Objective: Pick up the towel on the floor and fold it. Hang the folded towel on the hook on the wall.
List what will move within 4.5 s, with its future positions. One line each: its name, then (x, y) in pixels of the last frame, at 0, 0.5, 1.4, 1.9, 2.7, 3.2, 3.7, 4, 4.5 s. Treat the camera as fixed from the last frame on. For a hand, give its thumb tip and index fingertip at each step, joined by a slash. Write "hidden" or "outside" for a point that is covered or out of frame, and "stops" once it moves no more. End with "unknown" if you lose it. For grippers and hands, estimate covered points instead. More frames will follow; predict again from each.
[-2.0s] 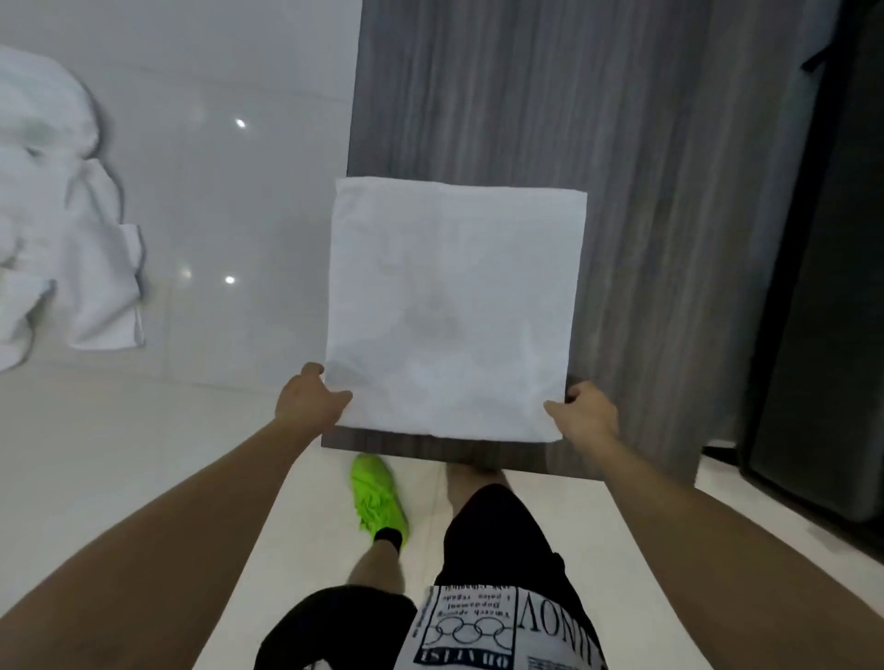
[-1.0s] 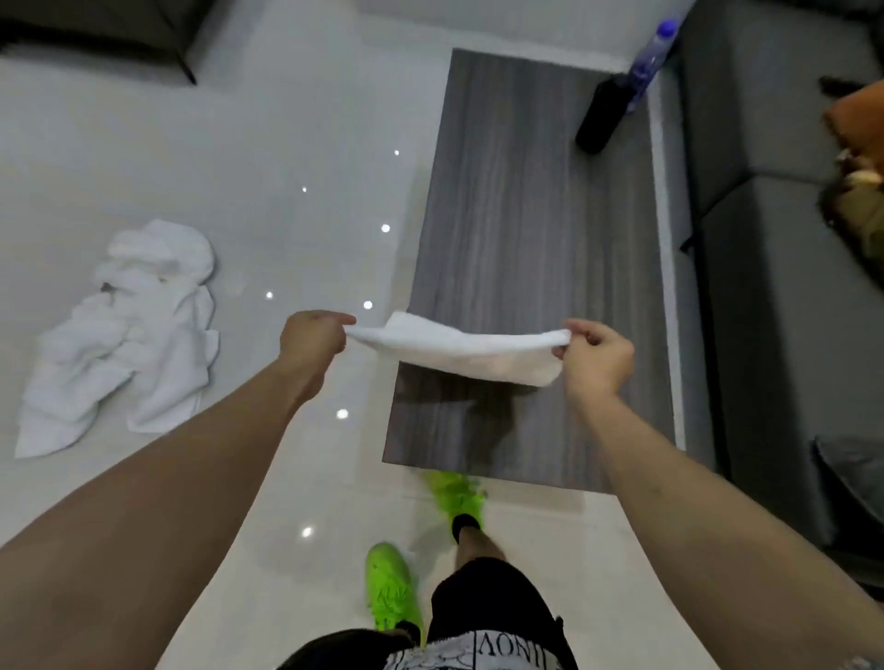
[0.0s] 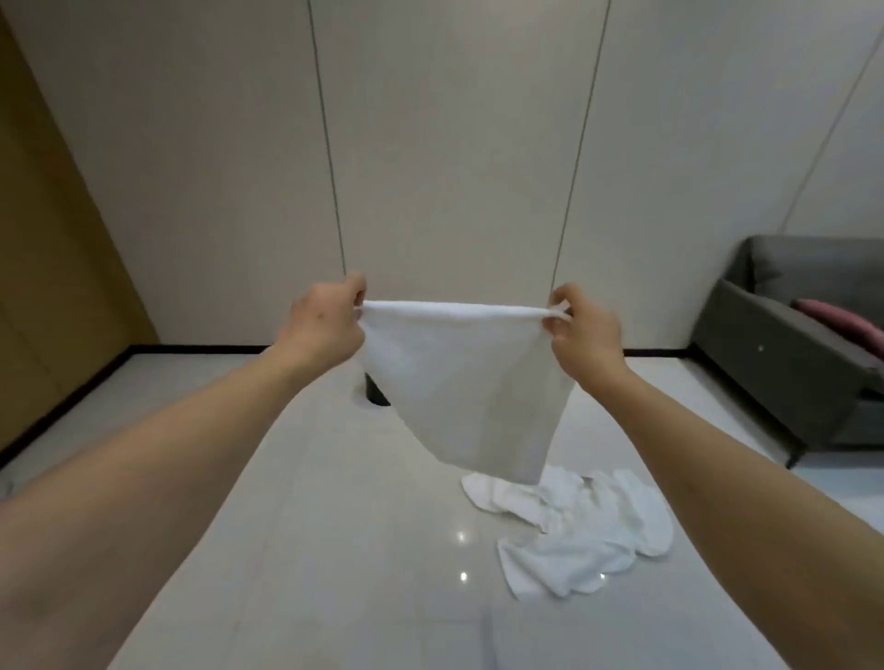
white towel: (470, 384) (100, 326) outside outside outside outside outside outside outside
left hand: (345, 312)/(348, 304) outside outside outside outside outside outside outside outside
right hand: (557, 317)/(551, 312) (172, 237)/(168, 244) outside outside outside outside outside outside outside

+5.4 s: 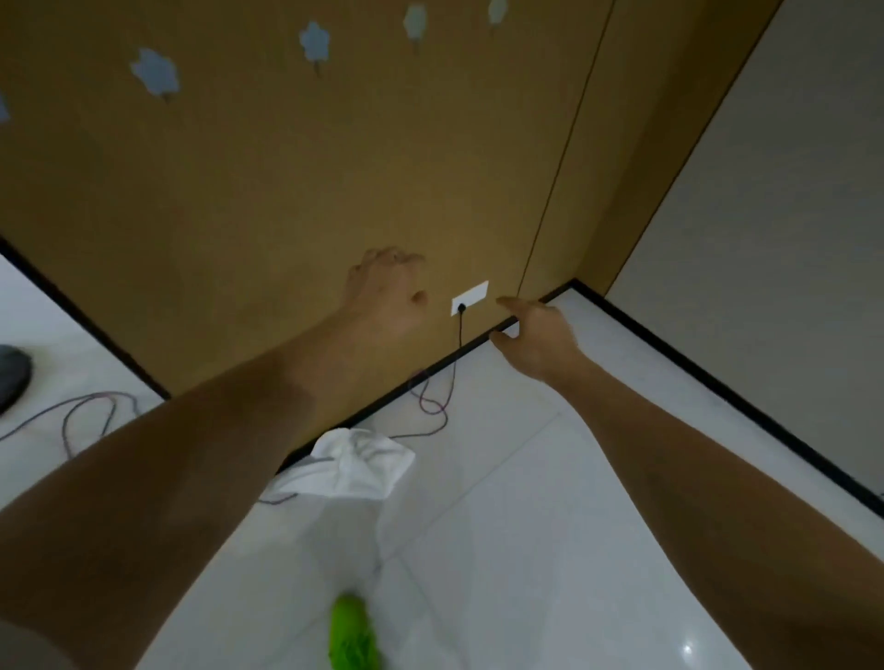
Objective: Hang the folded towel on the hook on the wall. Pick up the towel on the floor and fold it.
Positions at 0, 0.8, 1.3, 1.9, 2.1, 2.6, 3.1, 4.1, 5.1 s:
white towel: (348, 467) (348, 467) (354, 460) (382, 383) (396, 308) (314, 70) (197, 56) outside outside
left hand: (420, 290)/(418, 260) (357, 463)/(350, 455) (378, 485)/(355, 470) (381, 380)/(365, 376) (355, 264)/(350, 271) outside outside outside unknown
right hand: (493, 333)/(500, 300) (403, 458)/(406, 450) (389, 464)/(400, 456) (359, 348)/(363, 351) (364, 229)/(368, 228) outside outside outside unknown

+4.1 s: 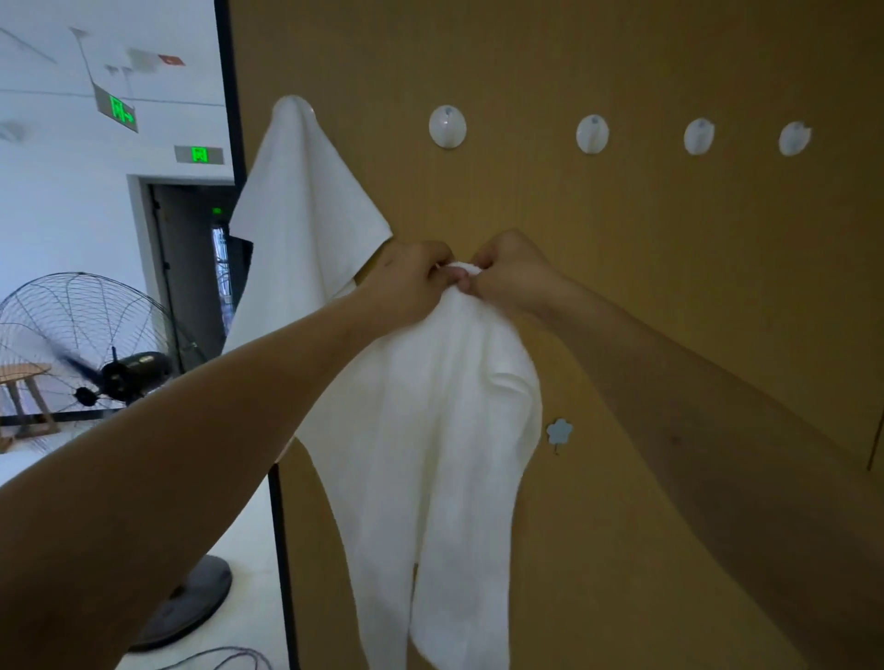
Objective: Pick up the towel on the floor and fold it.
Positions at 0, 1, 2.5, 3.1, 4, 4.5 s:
white towel: (435, 456) (461, 264) (452, 288) (439, 249) hidden hidden
left hand: (457, 262)/(442, 280) (432, 101)/(443, 96) (424, 190)/(408, 156) (710, 324)/(704, 271) unknown
right hand: (457, 284)/(471, 293) (469, 103)/(446, 97) (471, 205)/(488, 200) (796, 352)/(851, 287) unknown

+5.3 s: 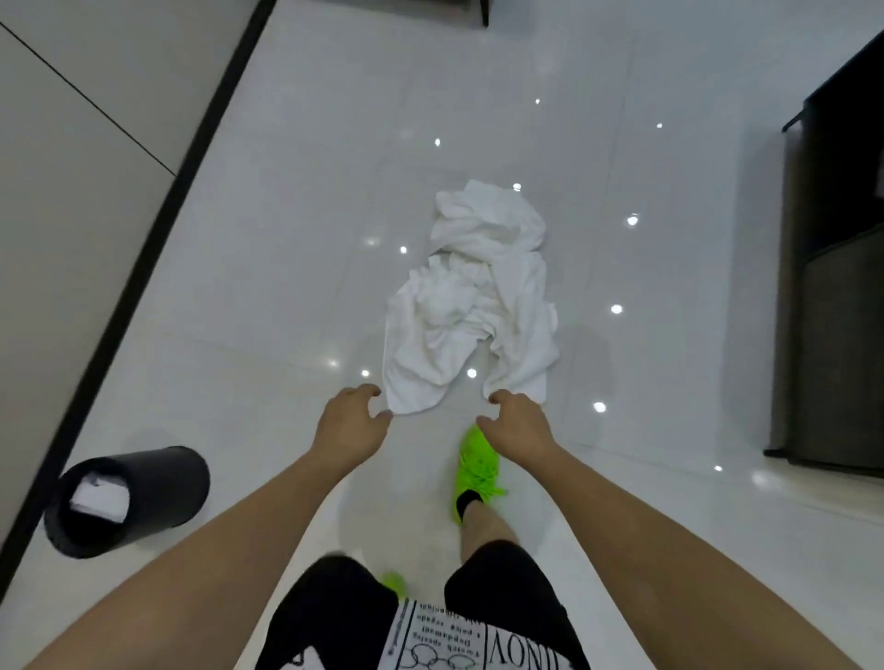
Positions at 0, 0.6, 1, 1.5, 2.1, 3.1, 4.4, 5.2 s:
white towel: (447, 294) (447, 294) (436, 311) (426, 273) (434, 74) outside outside outside
left hand: (389, 412)/(376, 392) (397, 348)/(391, 342) (405, 353)/(400, 354) (406, 294)/(407, 291) outside unknown
right hand: (479, 418)/(494, 398) (425, 357)/(435, 354) (415, 364)/(422, 365) (422, 313)/(432, 310) outside unknown

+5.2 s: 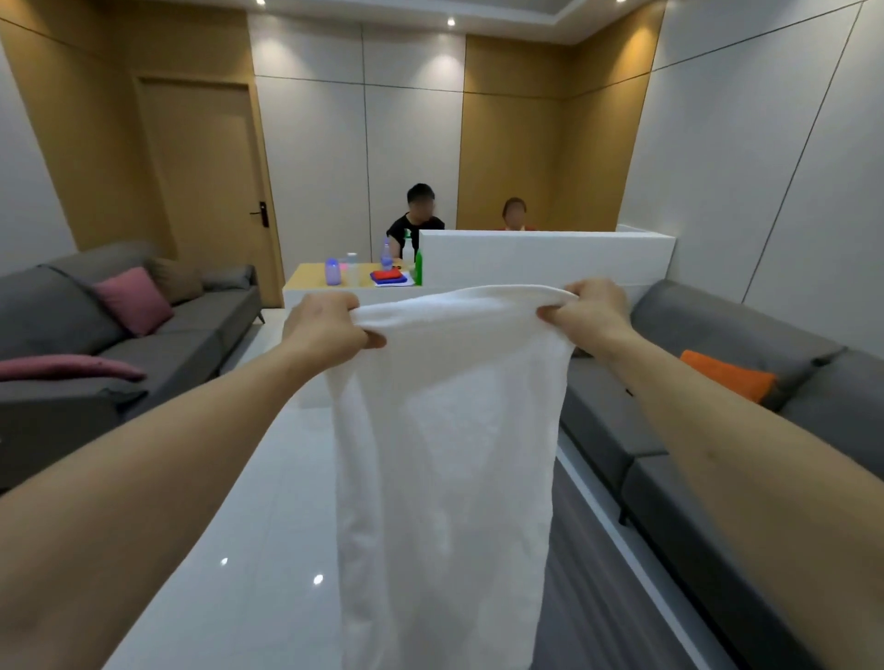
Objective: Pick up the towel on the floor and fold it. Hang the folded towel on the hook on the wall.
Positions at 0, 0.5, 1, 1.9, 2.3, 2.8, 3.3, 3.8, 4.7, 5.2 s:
white towel: (449, 483) (446, 358) (502, 354) outside outside (537, 651) (529, 666) (536, 653) (437, 507) outside
left hand: (386, 336)/(363, 329) (412, 275)/(398, 271) (433, 344)/(427, 340) outside outside (454, 598)/(448, 599) outside outside (277, 448)/(255, 461) unknown
right hand: (535, 306)/(544, 310) (520, 261)/(517, 267) (570, 343)/(557, 340) outside outside (602, 591)/(603, 589) outside outside (504, 377)/(511, 378) outside

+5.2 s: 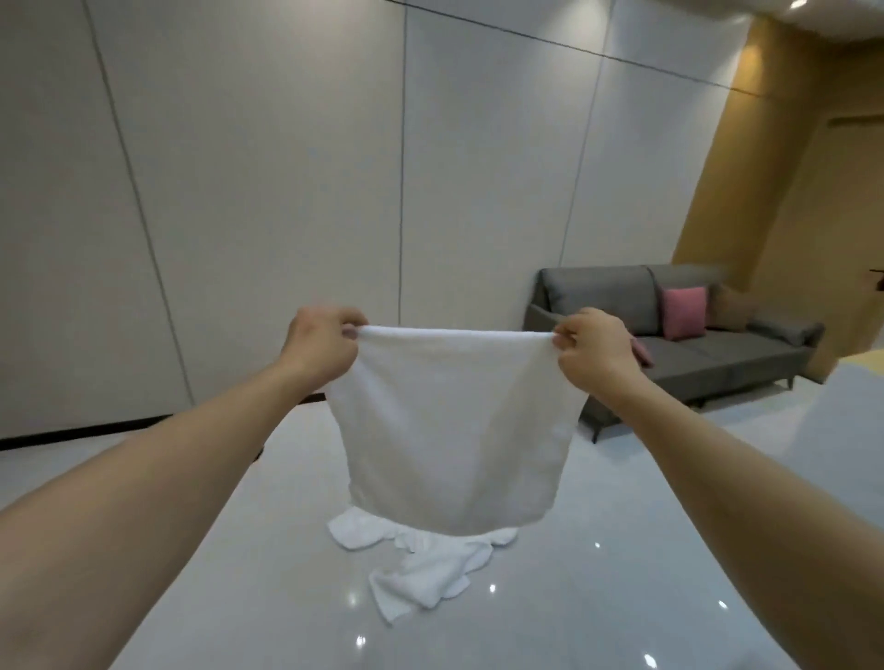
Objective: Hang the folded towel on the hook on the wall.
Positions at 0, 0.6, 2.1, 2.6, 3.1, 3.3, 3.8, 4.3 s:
white towel: (453, 426) outside outside outside hidden hidden hidden hidden
left hand: (345, 330)/(367, 322) outside unknown
right hand: (566, 338)/(556, 341) outside outside outside unknown

